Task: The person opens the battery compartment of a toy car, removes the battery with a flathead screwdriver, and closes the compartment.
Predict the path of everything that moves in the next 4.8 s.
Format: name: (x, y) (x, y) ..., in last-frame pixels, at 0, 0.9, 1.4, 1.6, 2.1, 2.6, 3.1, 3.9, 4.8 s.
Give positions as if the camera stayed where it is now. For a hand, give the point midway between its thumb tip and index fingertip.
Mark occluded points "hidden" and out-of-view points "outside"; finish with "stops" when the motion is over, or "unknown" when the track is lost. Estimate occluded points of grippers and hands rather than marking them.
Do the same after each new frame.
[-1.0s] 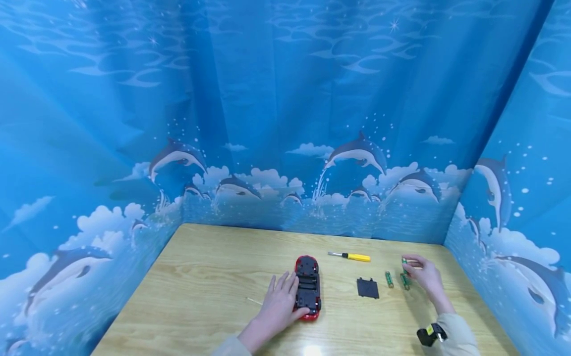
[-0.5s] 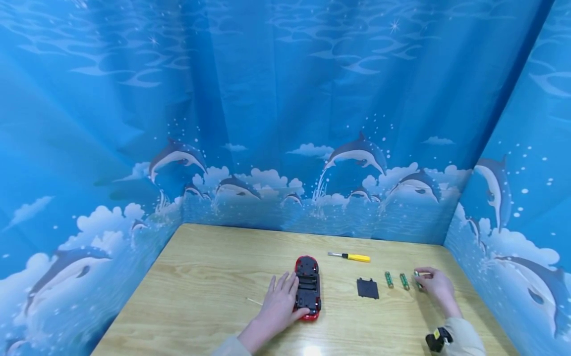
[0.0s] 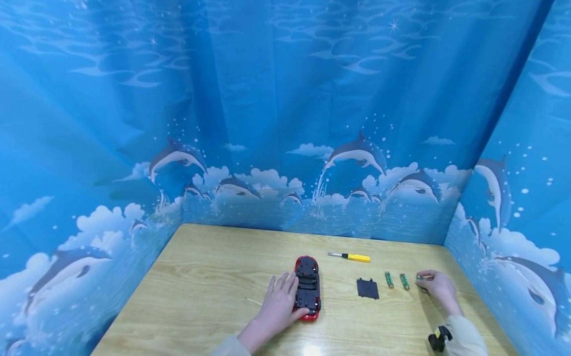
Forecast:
black battery cover: (368, 288) (368, 288) (368, 288) (368, 288) (368, 288) (366, 288) (366, 288) (347, 268) (310, 275)
right hand: (418, 278) (420, 265) (400, 257) (392, 258) (371, 265) (362, 282) (362, 283) (342, 261) (305, 265)

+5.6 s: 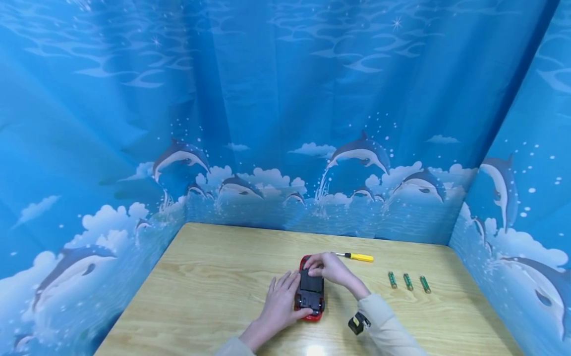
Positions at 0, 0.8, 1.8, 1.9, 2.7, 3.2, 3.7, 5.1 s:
right hand: (306, 272) (306, 273) (312, 274) (315, 274) (319, 272) (320, 272) (313, 278) (307, 293)

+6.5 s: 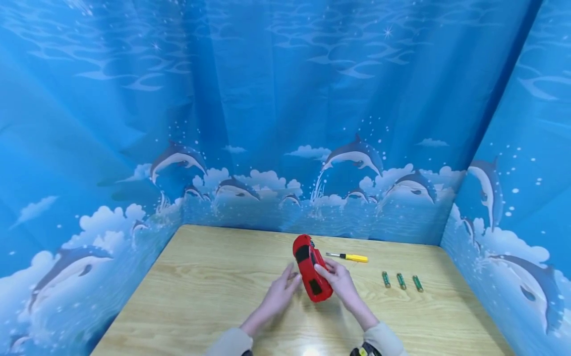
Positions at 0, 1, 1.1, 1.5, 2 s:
red toy car: (311, 268) (306, 281) (305, 284) (304, 290) (304, 292)
left hand: (296, 269) (296, 276) (296, 278) (296, 284) (297, 286)
right hand: (315, 264) (316, 277) (316, 280) (315, 286) (314, 288)

